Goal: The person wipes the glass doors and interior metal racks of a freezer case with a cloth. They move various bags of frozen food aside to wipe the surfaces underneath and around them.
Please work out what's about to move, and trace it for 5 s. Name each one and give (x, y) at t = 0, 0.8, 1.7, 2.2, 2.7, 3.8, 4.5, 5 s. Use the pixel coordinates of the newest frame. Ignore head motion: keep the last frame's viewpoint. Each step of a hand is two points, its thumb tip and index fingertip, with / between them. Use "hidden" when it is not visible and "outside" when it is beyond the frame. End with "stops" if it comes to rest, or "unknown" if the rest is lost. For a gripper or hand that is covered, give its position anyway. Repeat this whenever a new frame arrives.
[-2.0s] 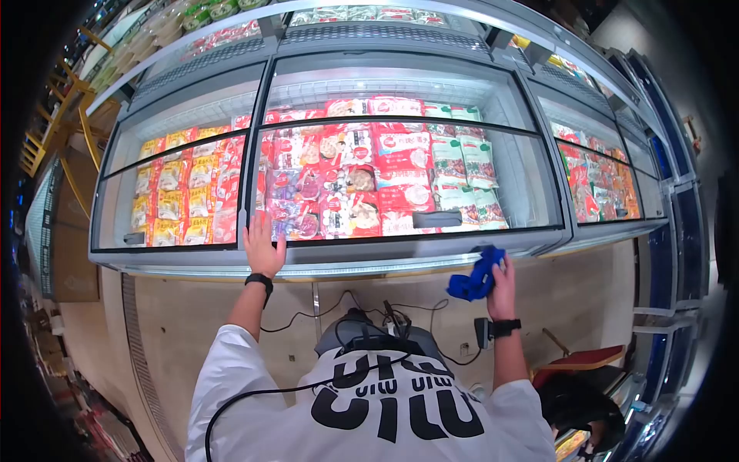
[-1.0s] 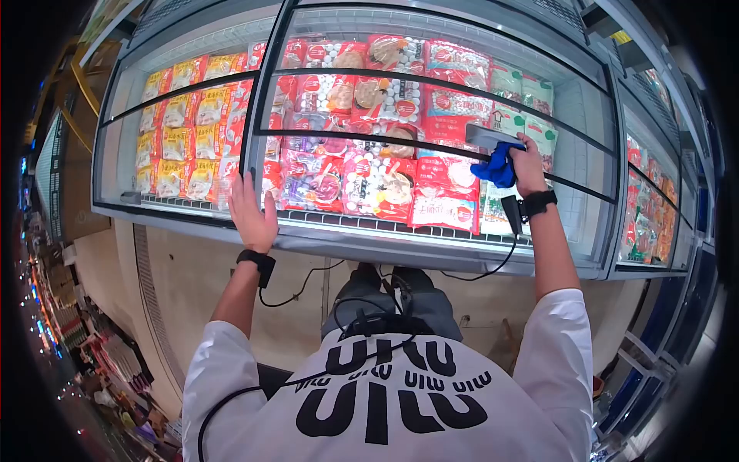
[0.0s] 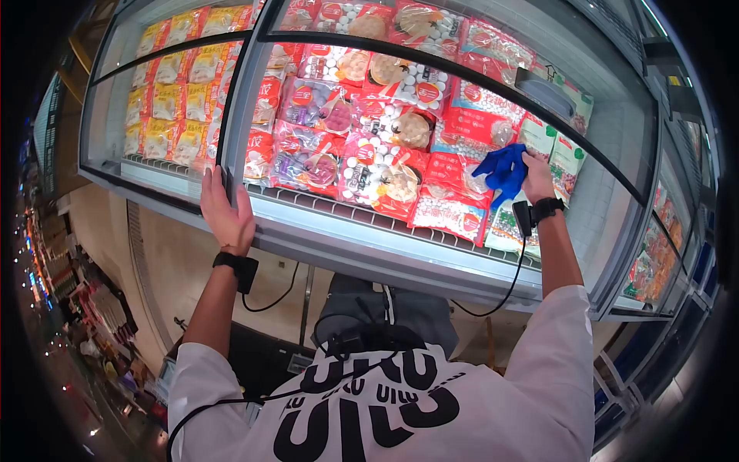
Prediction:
blue cleaning cloth: (503, 172) (453, 179) (474, 119) (450, 190) (423, 120) (369, 160) (488, 188) (361, 231)
right hand: (521, 150)/(515, 144) (435, 189)/(437, 173) (462, 121)/(468, 110) (436, 207)/(437, 200) (419, 110)/(422, 101) (371, 188)/(361, 179) (489, 210)/(486, 206) (355, 226)/(345, 223)

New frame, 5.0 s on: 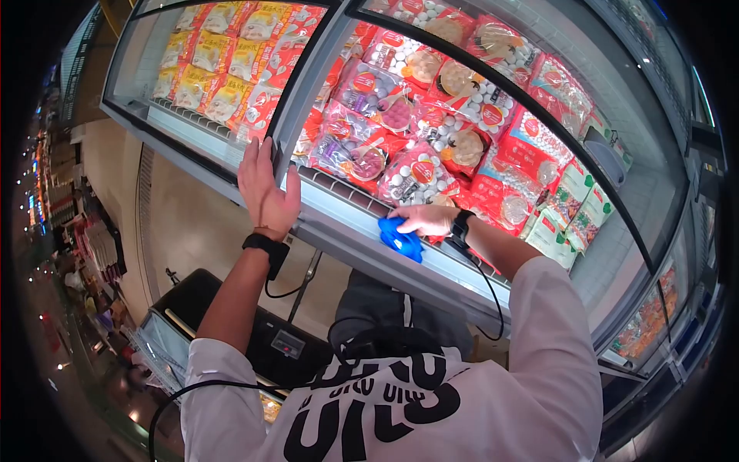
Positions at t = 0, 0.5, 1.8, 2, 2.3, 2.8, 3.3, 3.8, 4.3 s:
blue cleaning cloth: (400, 237) (382, 230) (414, 209) (452, 171) (540, 131) (538, 136) (525, 152) (517, 170) (515, 177)
right hand: (396, 232)/(384, 225) (390, 243)/(376, 244) (412, 192)/(402, 186) (469, 156)/(456, 147) (538, 131)/(540, 123) (508, 149)/(522, 124) (501, 182)/(506, 153) (488, 203)/(497, 175) (491, 222)/(495, 185)

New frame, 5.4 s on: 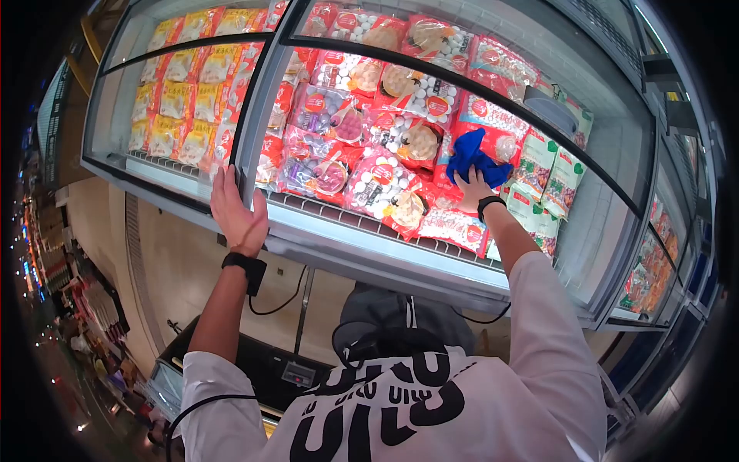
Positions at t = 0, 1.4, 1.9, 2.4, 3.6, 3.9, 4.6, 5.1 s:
blue cleaning cloth: (476, 159) (477, 161) (478, 161) (474, 169) (466, 199) (482, 186) (484, 132) (475, 158)
left hand: (255, 191)/(230, 166) (253, 192)/(231, 169) (331, 229)/(326, 216) (321, 227)/(322, 231) stops
right hand: (458, 205)/(455, 171) (456, 208)/(455, 172) (455, 208)/(456, 170) (459, 195)/(457, 183) (488, 183)/(488, 172) (516, 166)/(512, 162) (535, 142)/(522, 127) (505, 167)/(500, 167)

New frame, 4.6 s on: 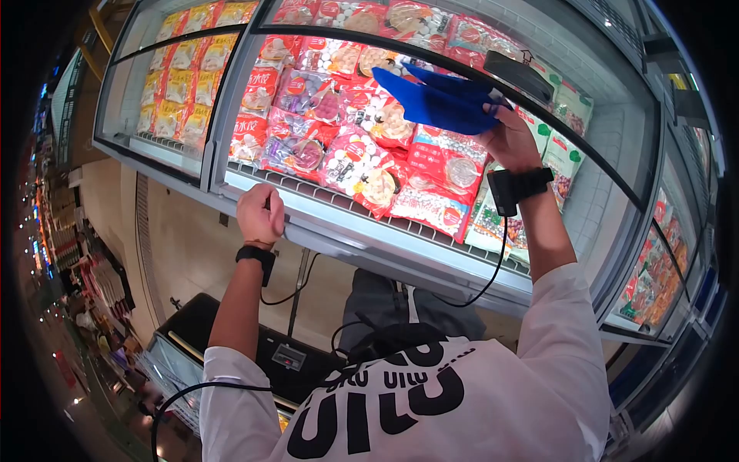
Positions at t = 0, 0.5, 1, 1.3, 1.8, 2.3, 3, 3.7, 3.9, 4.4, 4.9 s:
blue cleaning cloth: (441, 100) (450, 136) (451, 147) (448, 163) (450, 184) (458, 192) (471, 147) (459, 145) stops
red and pink bag of white rice balls: (363, 171) (363, 171) (363, 171) (363, 171) (363, 171) (363, 171) (363, 171) (363, 171) (356, 170) (342, 171) (347, 171)
right hand: (495, 107)/(481, 92) (481, 145)/(478, 145) (441, 159)/(444, 151) (438, 177)/(440, 169) (435, 201)/(439, 195) (468, 185)/(467, 174) (457, 192)/(460, 184) (385, 176)/(394, 160) (383, 175)/(394, 159) (367, 167)/(358, 151) (368, 154)/(376, 151)

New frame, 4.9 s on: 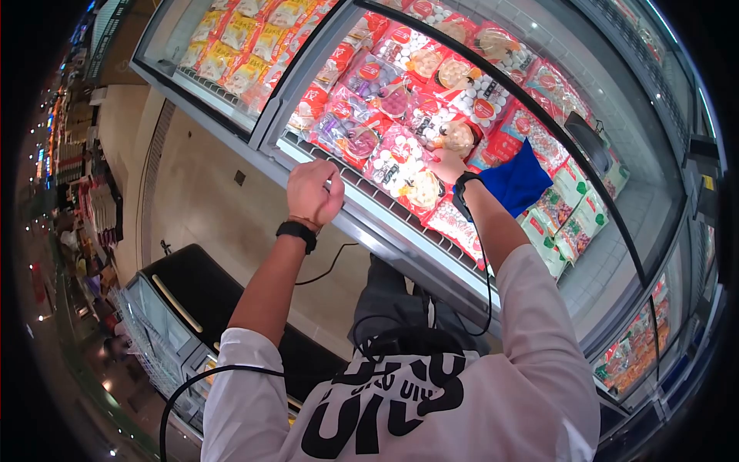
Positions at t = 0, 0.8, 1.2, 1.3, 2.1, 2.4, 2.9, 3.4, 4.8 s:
blue cleaning cloth: (517, 180) (501, 189) (506, 190) (507, 190) (507, 190) (504, 191) (503, 172) (485, 193) (487, 231)
right hand: (424, 162)/(430, 160) (503, 190)/(512, 190) (490, 229)/(500, 217) (482, 229)/(491, 213) (490, 223)/(492, 216) (508, 181)/(509, 184) (573, 178)/(563, 168) (535, 231)/(532, 226) (495, 227)/(496, 223)

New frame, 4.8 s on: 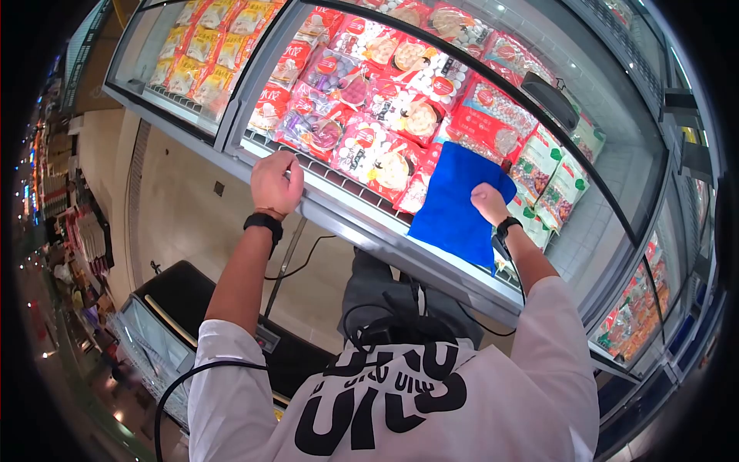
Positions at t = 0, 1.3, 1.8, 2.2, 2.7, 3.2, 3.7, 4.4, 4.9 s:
blue cleaning cloth: (460, 206) (463, 189) (470, 208) (443, 208) (416, 230) (515, 278) (533, 180) (525, 163) (524, 165)
right hand: (468, 202)/(470, 199) (449, 179)/(468, 152) (459, 227)/(460, 202) (449, 188)/(432, 196) (422, 238)/(413, 247) (511, 259)/(511, 266) (547, 174)/(553, 171) (512, 178)/(528, 160) (513, 179)/(529, 163)

